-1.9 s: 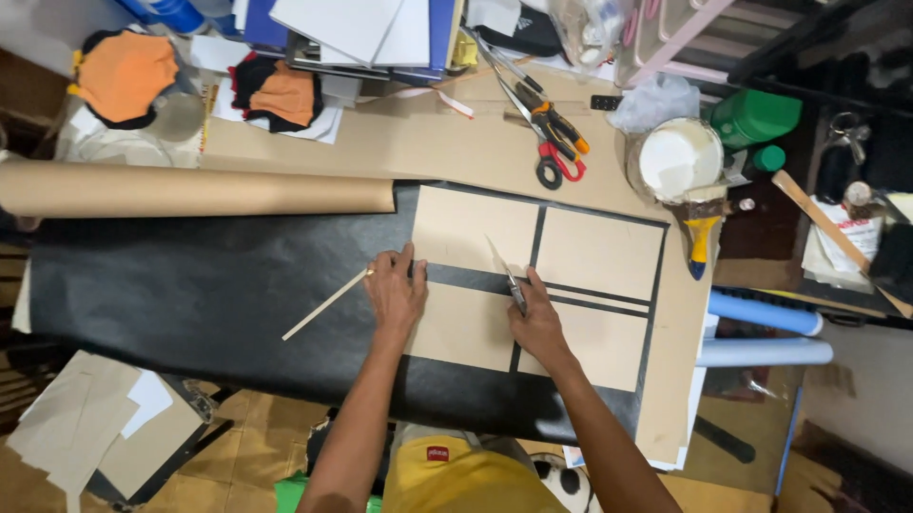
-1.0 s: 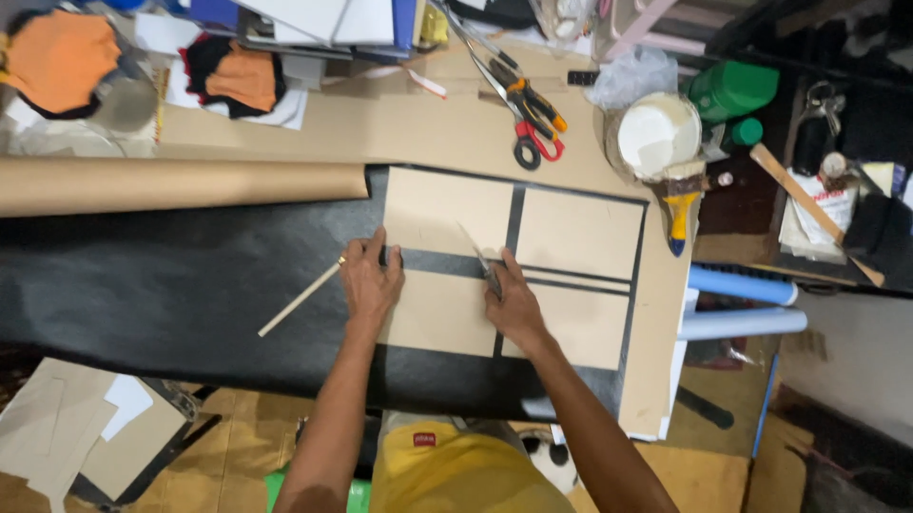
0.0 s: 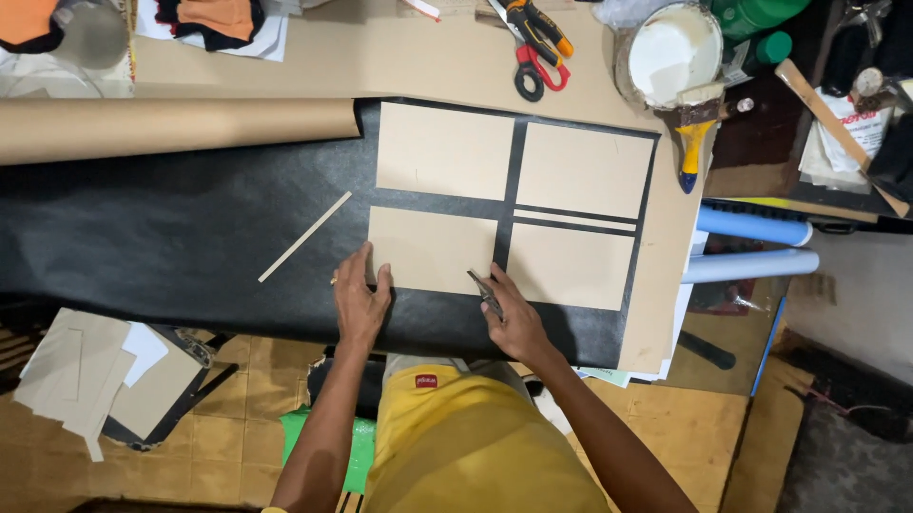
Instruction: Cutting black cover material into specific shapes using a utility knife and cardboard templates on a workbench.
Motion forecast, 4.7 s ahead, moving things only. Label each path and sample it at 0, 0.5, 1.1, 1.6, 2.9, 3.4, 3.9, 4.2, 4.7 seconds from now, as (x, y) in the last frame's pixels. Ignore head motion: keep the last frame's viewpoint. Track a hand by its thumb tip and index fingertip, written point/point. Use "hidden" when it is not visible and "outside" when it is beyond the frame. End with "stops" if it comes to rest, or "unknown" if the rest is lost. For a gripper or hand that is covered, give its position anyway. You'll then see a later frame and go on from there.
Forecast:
utility knife: (486, 294) (504, 300) (534, 315) (571, 329) (493, 244) (490, 237) (492, 236) (506, 284) (642, 322)
thin cardboard strip: (304, 237) (304, 237) (351, 216) (450, 202) (438, 209) stops
left hand: (387, 267)/(370, 245) (332, 245)/(324, 228) (357, 217)/(357, 212) (442, 209)/(449, 204) (380, 204)/(368, 190) (376, 210)/(377, 197) (374, 207)/(373, 192) (365, 242)/(359, 231) (468, 319)/(477, 304)
right hand: (484, 306)/(481, 281) (497, 307)/(499, 280) (523, 322)/(532, 294) (553, 332)/(559, 310) (499, 256)/(491, 225) (498, 256)/(493, 226) (499, 254)/(496, 225) (500, 289)/(500, 264) (621, 308)/(625, 304)

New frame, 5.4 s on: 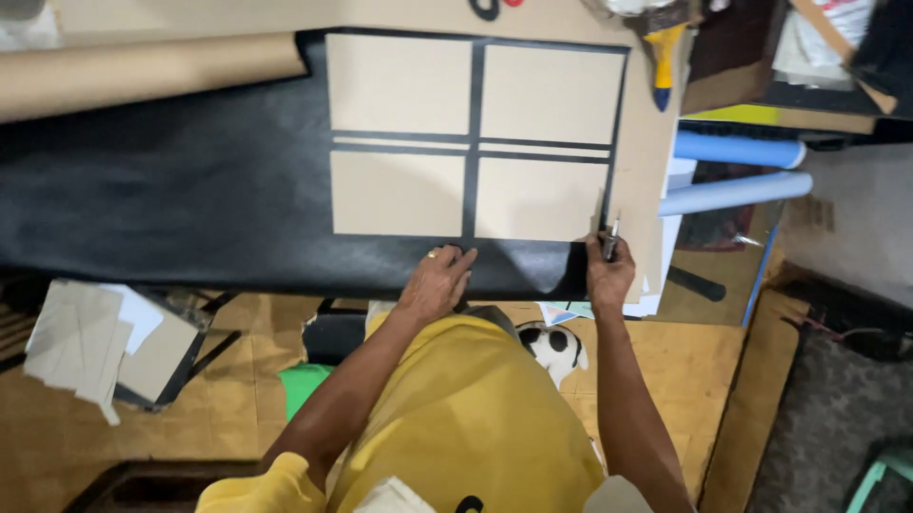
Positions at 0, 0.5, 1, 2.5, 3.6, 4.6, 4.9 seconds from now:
utility knife: (611, 241) (595, 272) (591, 268) hidden (469, 329) (466, 331) (472, 323)
roll of black cover material with brown backing: (185, 192) (185, 192) (187, 199) (262, 191) (228, 196) (209, 222) (216, 211)
left hand: (468, 272)/(475, 254) (318, 304)/(328, 296) (349, 235)/(363, 229) (335, 268)/(330, 284) (314, 282)/(321, 294) (283, 312)/(300, 312) (287, 305)/(298, 305)
right hand: (588, 234)/(597, 230) (577, 277)/(589, 283) (569, 272)/(582, 280) (585, 256)/(594, 241) (476, 343)/(475, 309) (469, 351)/(468, 315) (477, 345)/(478, 299)

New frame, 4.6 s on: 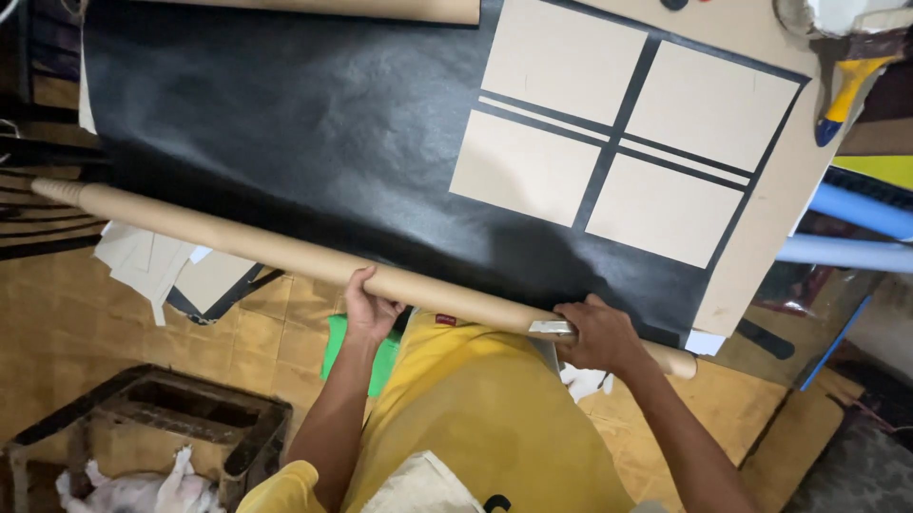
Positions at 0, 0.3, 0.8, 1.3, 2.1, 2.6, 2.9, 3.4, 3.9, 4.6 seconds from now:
utility knife: (553, 329) (559, 323) (583, 309) (596, 293) (648, 308) (589, 247) (633, 193) (643, 105) (639, 109) outside
roll of black cover material with brown backing: (335, 157) (342, 148) (346, 141) (360, 120) (317, 100) (307, 81) stops
left hand: (375, 263)/(385, 268) (383, 258)/(386, 261) (396, 250)/(397, 254) (419, 215)/(409, 247) (415, 243)/(427, 193) (456, 149)/(471, 99) (464, 154)/(477, 98) (494, 88)/(499, 47) (493, 87)/(497, 48) (456, 55)/(457, 12)
right hand: (554, 350)/(559, 314) (559, 346)/(571, 300) (592, 328)/(601, 301) (602, 308)/(610, 276) (635, 305)/(640, 296) (561, 245)/(563, 249) (603, 193)/(604, 189) (625, 112)/(635, 95) (617, 117)/(630, 98) outside

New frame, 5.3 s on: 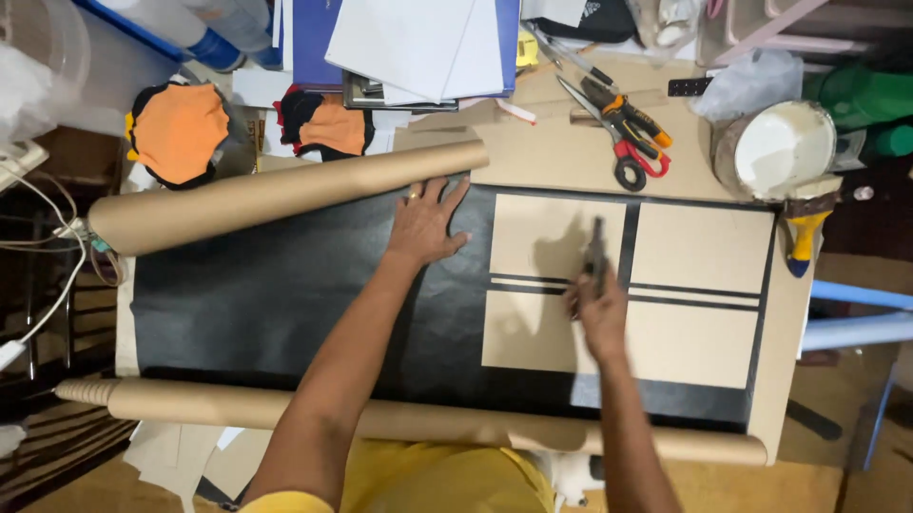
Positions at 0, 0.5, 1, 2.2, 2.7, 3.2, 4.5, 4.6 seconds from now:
utility knife: (596, 256) (494, 228) (489, 215) (486, 259) (482, 301) (479, 322) (472, 405) (473, 408)
roll of black cover material with brown backing: (307, 292) (306, 286) (306, 279) (329, 331) stops
left hand: (466, 235)/(466, 179) (463, 224)/(474, 184) (462, 222)/(478, 182) (465, 224)/(480, 183) (465, 226)/(480, 185) (444, 364)/(449, 283) (448, 399)/(446, 301) (448, 400)/(445, 302)
right hand: (583, 274)/(583, 264) (491, 250)/(506, 224) (486, 239)/(499, 214) (480, 283)/(494, 258) (476, 333)/(490, 305) (472, 347)/(485, 322) (469, 439)/(481, 409) (470, 442)/(481, 413)

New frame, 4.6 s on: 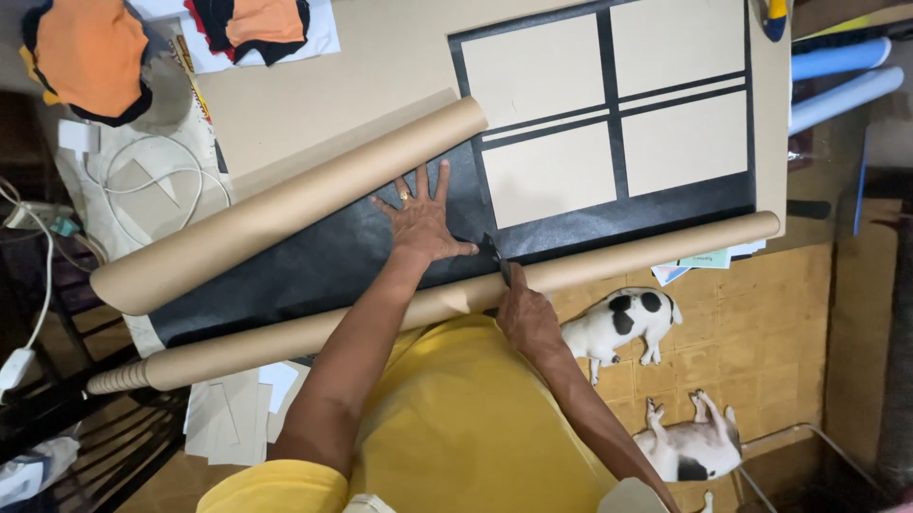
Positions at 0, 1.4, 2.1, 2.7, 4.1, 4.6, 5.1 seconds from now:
utility knife: (502, 265) (524, 247) (528, 236) (533, 237) (615, 211) (658, 203) (690, 196)
left hand: (477, 258)/(444, 165) (478, 261)/(449, 196) (501, 312)/(488, 247) (515, 310)/(494, 248) stops
right hand: (509, 294)/(511, 269) (541, 264)/(528, 242) (561, 244)/(535, 231) (566, 248)/(539, 231) (646, 218)/(624, 206) (685, 210)/(660, 198) (719, 204)/(693, 190)

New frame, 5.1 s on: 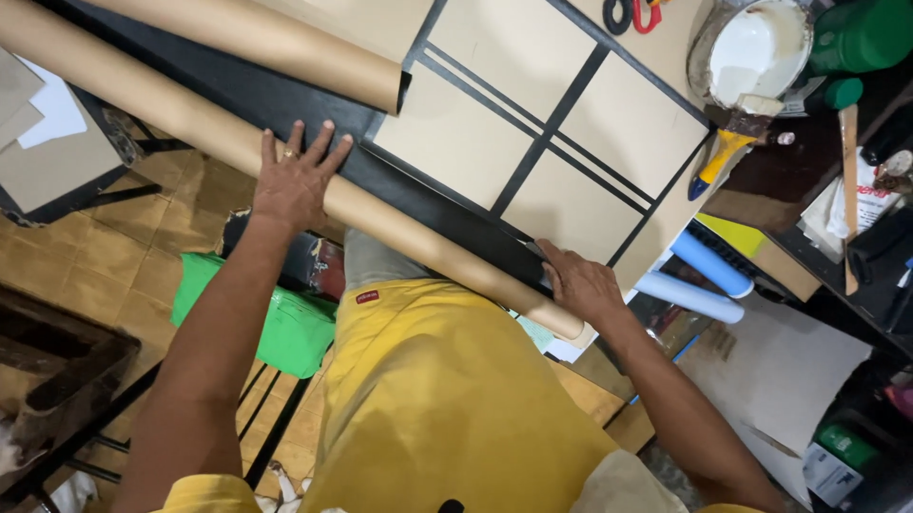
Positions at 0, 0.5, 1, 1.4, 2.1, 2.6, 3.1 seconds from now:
utility knife: (538, 251) (567, 270) (604, 291) (617, 299) (605, 175) (650, 150) (650, 150)
roll of black cover material with brown backing: (257, 93) (257, 93) (257, 93) (257, 93) (271, 104) (241, 92) (202, 89)
left hand: (321, 221)/(350, 140) (321, 219)/(349, 141) (323, 219)/(351, 139) (321, 219)/(350, 139) (318, 198)/(332, 172) (317, 200)/(341, 173) (309, 216)/(334, 188)
right hand: (545, 266)/(540, 243) (576, 285)/(568, 260) (611, 307)/(604, 281) (634, 319)/(621, 290) (605, 200)/(615, 193) (456, 217)/(465, 197) (388, 235)/(401, 200)

